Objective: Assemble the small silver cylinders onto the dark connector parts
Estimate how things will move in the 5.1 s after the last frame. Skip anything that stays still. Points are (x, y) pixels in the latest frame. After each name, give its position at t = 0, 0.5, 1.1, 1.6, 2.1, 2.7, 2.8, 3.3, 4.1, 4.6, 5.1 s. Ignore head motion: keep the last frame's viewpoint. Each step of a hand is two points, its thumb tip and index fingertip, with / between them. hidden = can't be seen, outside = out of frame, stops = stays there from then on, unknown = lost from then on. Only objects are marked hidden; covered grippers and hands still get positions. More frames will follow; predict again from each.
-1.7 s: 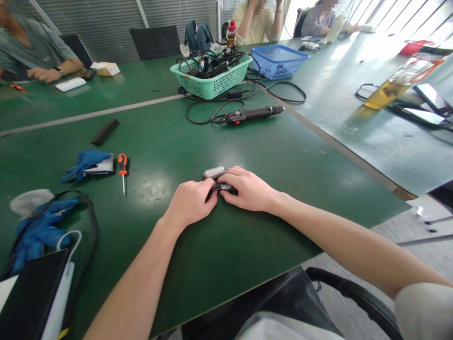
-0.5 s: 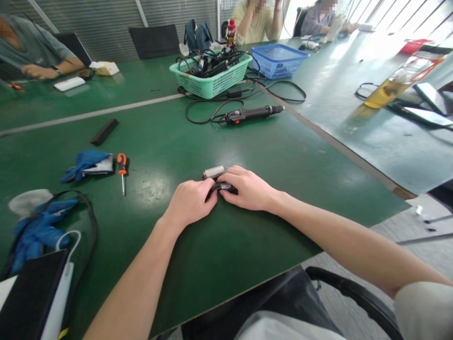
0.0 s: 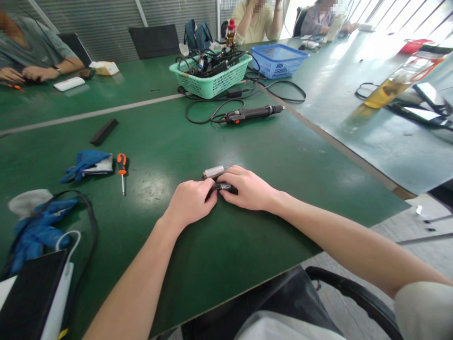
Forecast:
small silver cylinder with dark tip: (225, 186) (225, 185) (223, 184) (229, 184) (228, 185) (226, 185) (225, 184) (273, 164) (314, 147) (310, 134) (310, 134)
small silver cylinder: (214, 172) (214, 172) (214, 172) (214, 172) (214, 172) (214, 172) (214, 172) (214, 172) (214, 172) (212, 173) (221, 184)
right hand: (223, 192)/(219, 188) (224, 192)/(219, 187) (223, 191)/(218, 186) (226, 191)/(220, 187) (225, 191)/(219, 187) (224, 191)/(217, 186) (225, 192)/(216, 186) (274, 163)/(258, 162) (314, 151)/(306, 134) (212, 176)/(202, 161) (222, 186)/(217, 183)

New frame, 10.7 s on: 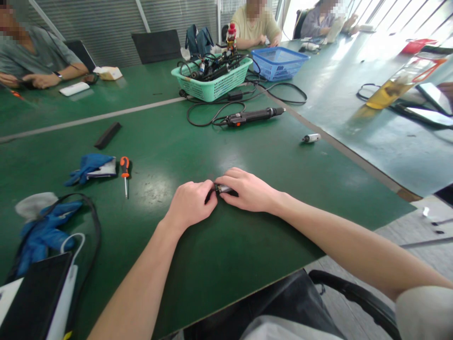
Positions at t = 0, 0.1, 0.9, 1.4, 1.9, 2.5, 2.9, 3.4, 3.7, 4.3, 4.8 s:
small silver cylinder with dark tip: (311, 138) (311, 138) (311, 138) (311, 138) (311, 138) (265, 159) (242, 169) (218, 180) (221, 177) (222, 182) (223, 184)
small silver cylinder: (224, 188) (224, 188) (225, 188) hidden hidden hidden hidden (216, 170) (218, 169) (217, 174) (219, 174)
left hand: (213, 194)/(210, 196) (213, 194)/(210, 195) (214, 194)/(212, 194) (217, 193)/(210, 193) (214, 193)/(209, 195) (210, 195)/(206, 197) (202, 193)/(204, 189) (203, 191)/(204, 188) (205, 189)/(206, 187) (207, 185)/(205, 180) (206, 187)/(212, 171)
right hand: (223, 194)/(215, 186) (223, 194)/(215, 187) (224, 194)/(215, 187) (232, 186)/(222, 185) (278, 118)/(281, 125) (267, 154)/(263, 148) (211, 188)/(207, 173) (226, 187)/(218, 167) (225, 185)/(217, 167) (226, 187)/(216, 176) (228, 189)/(218, 181)

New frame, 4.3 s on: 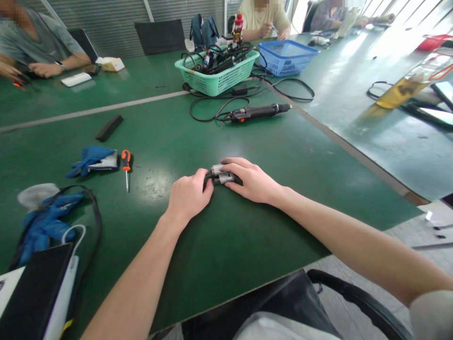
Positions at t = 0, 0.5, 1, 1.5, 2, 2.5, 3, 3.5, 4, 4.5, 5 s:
small silver cylinder with dark tip: (225, 178) (228, 181) (226, 191) (230, 193) (233, 192) (234, 189) (232, 189) stops
left hand: (209, 181)/(207, 176) (209, 183)/(214, 167) (209, 183)/(213, 165) (209, 183)/(213, 165) (210, 182)/(212, 171) (219, 194)/(217, 192) stops
right hand: (229, 184)/(219, 172) (230, 185)/(220, 177) (228, 198)/(221, 194) (229, 198)/(224, 194) (229, 199)/(224, 193) (230, 196)/(223, 189) (230, 194)/(222, 188) stops

